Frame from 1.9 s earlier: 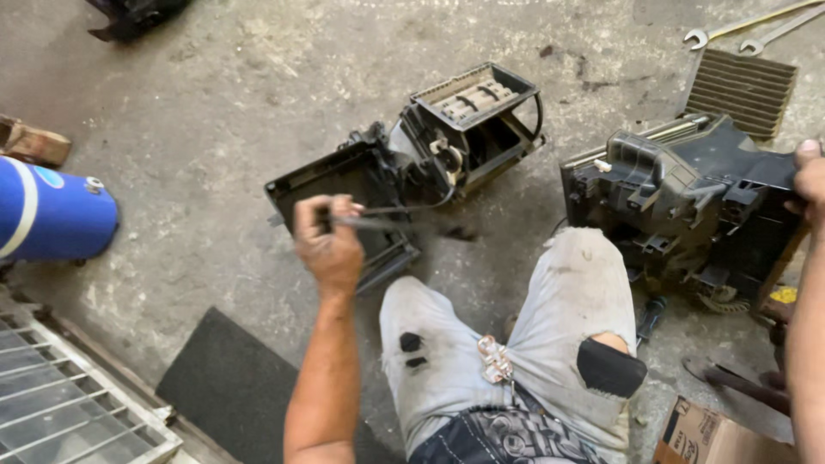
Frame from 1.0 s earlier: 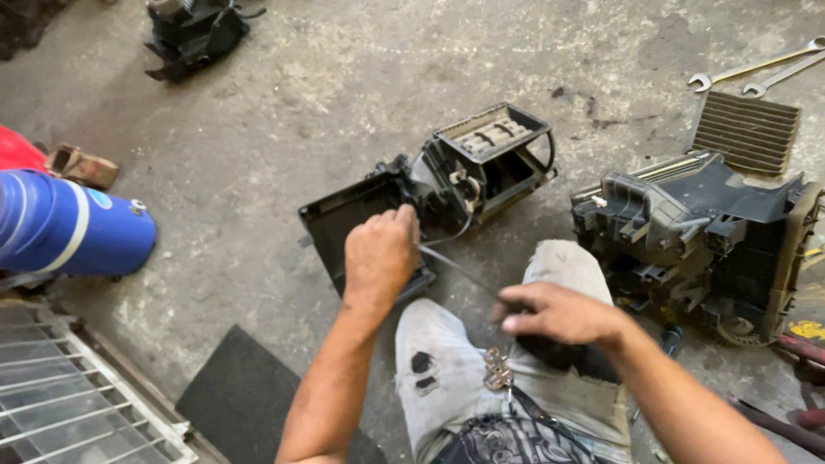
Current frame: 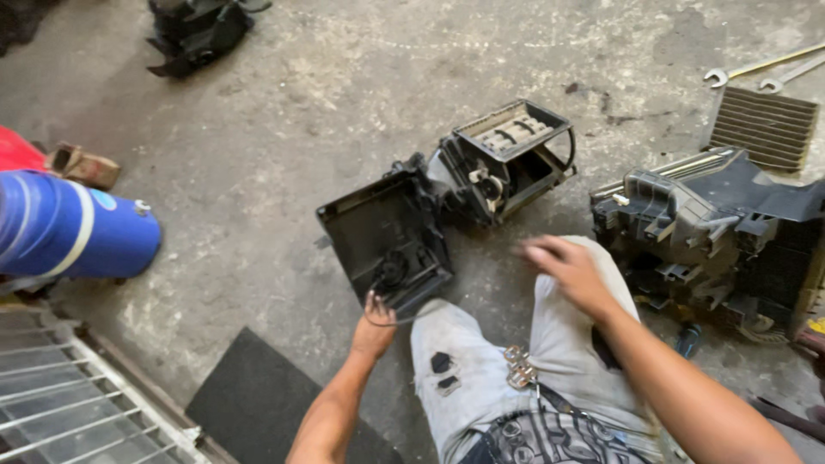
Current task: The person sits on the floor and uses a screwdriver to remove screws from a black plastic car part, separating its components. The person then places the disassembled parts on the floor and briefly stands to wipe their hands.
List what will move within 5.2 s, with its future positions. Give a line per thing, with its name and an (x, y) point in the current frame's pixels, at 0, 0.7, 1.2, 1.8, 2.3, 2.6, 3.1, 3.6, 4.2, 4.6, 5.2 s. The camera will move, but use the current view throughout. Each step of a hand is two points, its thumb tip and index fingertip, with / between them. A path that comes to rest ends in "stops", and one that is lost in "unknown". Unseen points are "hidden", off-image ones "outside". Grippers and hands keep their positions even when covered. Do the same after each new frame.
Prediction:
black plastic blower housing: (432, 206) (528, 195) (554, 198) (526, 184) (479, 193) (467, 170) (395, 185) (360, 211) (318, 230) (308, 241) (296, 245)
blue-handled screwdriver: (686, 345) (695, 381) (691, 354) (708, 354) (686, 308) (672, 307) (622, 295) (539, 309) (479, 304) (439, 305) (416, 308)
left hand: (393, 318)/(390, 305) (458, 326)/(448, 325) (492, 315)/(470, 314) (474, 257)/(446, 234) (486, 285)/(460, 235) (462, 193)/(419, 195) (353, 117)/(339, 117) (258, 94)/(249, 110) (160, 162)/(173, 176) (146, 186)/(162, 200) (139, 194)/(156, 211)
right hand: (531, 251)/(519, 246) (662, 364)/(700, 372) (661, 334)/(686, 336) (671, 378)/(686, 377) (651, 325)/(659, 321) (640, 326)/(648, 321) (601, 323)/(600, 302) (529, 337)/(528, 285) (480, 304)/(472, 284) (443, 302)/(434, 282) (440, 303)/(431, 282)

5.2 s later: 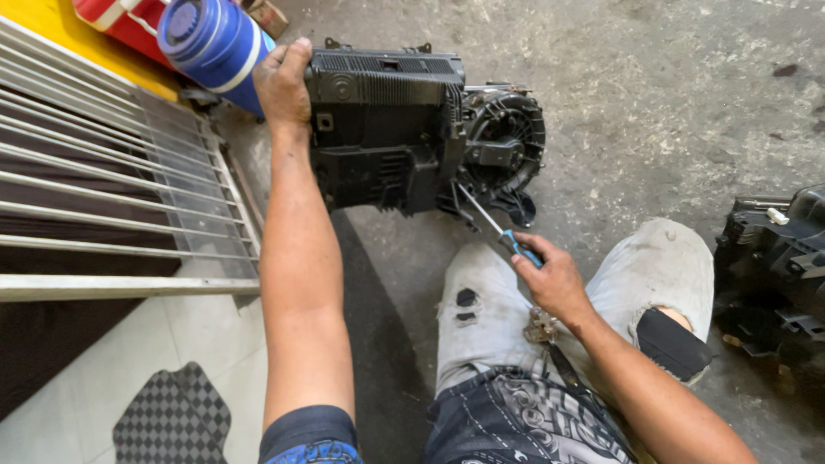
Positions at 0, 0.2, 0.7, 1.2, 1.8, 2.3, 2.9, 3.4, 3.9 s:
blue-handled screwdriver: (501, 232) (504, 231) (509, 220) (521, 202) (516, 193) (512, 181) (507, 168) (512, 174) (518, 171)
left hand: (301, 42)/(308, 64) (303, 44)/(310, 63) (317, 30)/(323, 49) (321, 27)/(323, 50) (309, 30)/(317, 49) (293, 32)/(303, 52) (300, 10)/(295, 24) (285, 27)/(295, 50) (285, 30)/(295, 56)
right hand: (517, 258)/(517, 236) (523, 251)/(518, 235) (533, 240)/(526, 220) (551, 202)/(561, 201) (543, 218)/(555, 188) (548, 197)/(557, 178) (538, 184)/(539, 153) (537, 196)/(549, 158) (548, 187)/(553, 153)

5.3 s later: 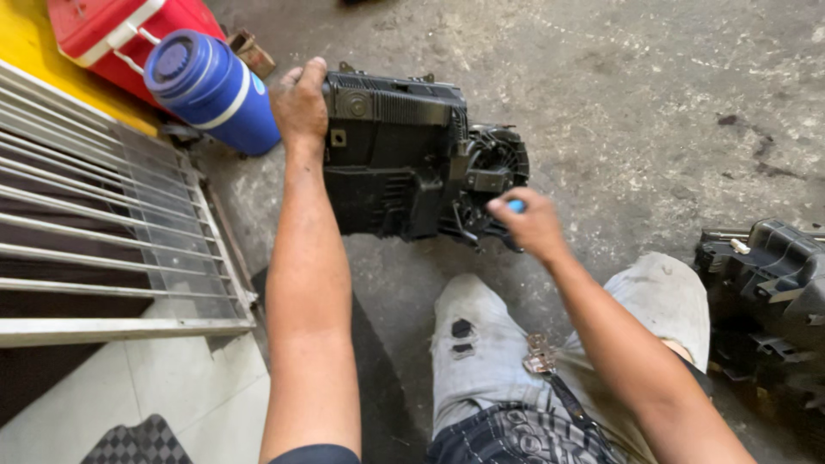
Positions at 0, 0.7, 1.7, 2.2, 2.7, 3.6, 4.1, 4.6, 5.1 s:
blue-handled screwdriver: (503, 208) (474, 209) outside outside outside (533, 249) (521, 253) (516, 257) (530, 234)
right hand: (492, 204)/(501, 203) (458, 207)/(467, 204) outside outside outside (551, 268)/(560, 255) (535, 286)/(540, 268) (526, 296)/(527, 278) (553, 256)/(547, 237)

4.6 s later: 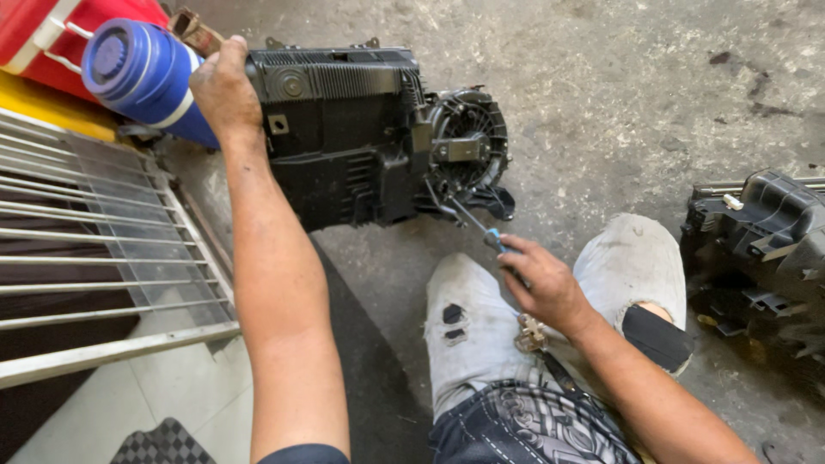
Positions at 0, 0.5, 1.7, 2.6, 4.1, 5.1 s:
black plastic blower housing: (371, 139) (367, 142) (365, 145) (370, 138) (362, 146) (347, 155)
blue-handled screwdriver: (491, 236) (504, 210) (507, 205) (513, 203) (531, 203) (679, 252)
left hand: (232, 38)/(246, 70) (230, 46)/(241, 75) (223, 62)/(238, 85) (226, 55)/(244, 82) (216, 71)/(234, 99) (222, 66)/(227, 81)
right hand: (505, 275)/(504, 257) (529, 232)/(521, 213) (542, 206)/(542, 195) (553, 219)/(559, 198) (519, 154)/(520, 158) (676, 196)/(678, 201)

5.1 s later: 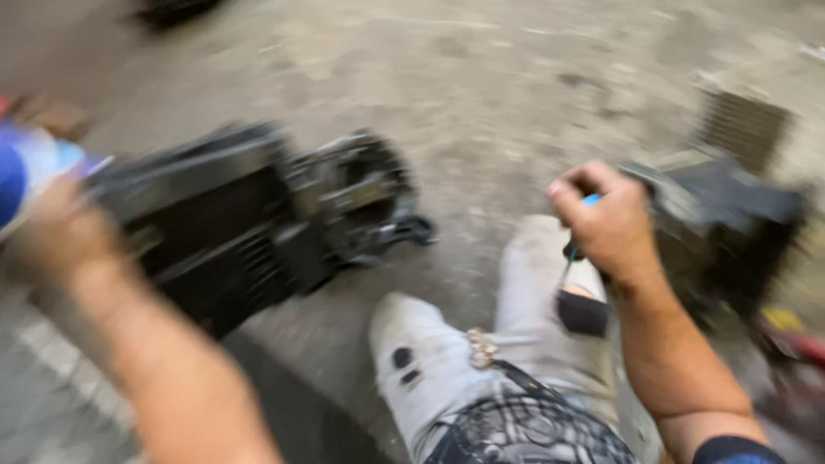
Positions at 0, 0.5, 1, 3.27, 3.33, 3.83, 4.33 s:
black plastic blower housing: (251, 219) (259, 214) (265, 210) (278, 202) (277, 195) (318, 224) (316, 224)
blue-handled screwdriver: (575, 238) (621, 273) (669, 308) hidden hidden hidden (602, 259)
right hand: (559, 193)/(562, 196) outside (548, 247)/(565, 220) (700, 292)/(712, 289) (635, 275)/(649, 266) (494, 246)/(507, 220) (462, 240)/(466, 211)

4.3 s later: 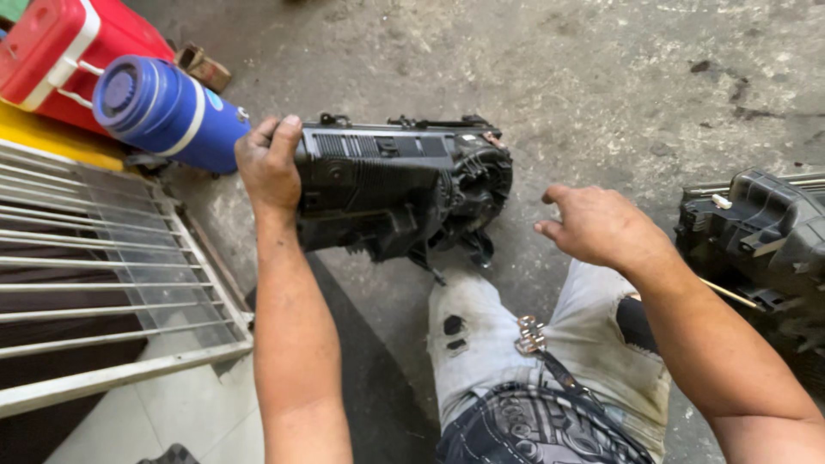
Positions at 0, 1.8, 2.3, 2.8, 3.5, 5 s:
black plastic blower housing: (400, 187) hidden hidden (487, 170) (496, 161) (490, 155)
blue-handled screwdriver: (706, 284) (624, 413) hidden hidden hidden hidden
red and black screwdriver: hidden outside outside (622, 278) (617, 251) (648, 211)
right hand: (541, 230)/(553, 201) outside outside (603, 312)/(611, 303) (621, 284)/(630, 263) (678, 252)/(673, 212)

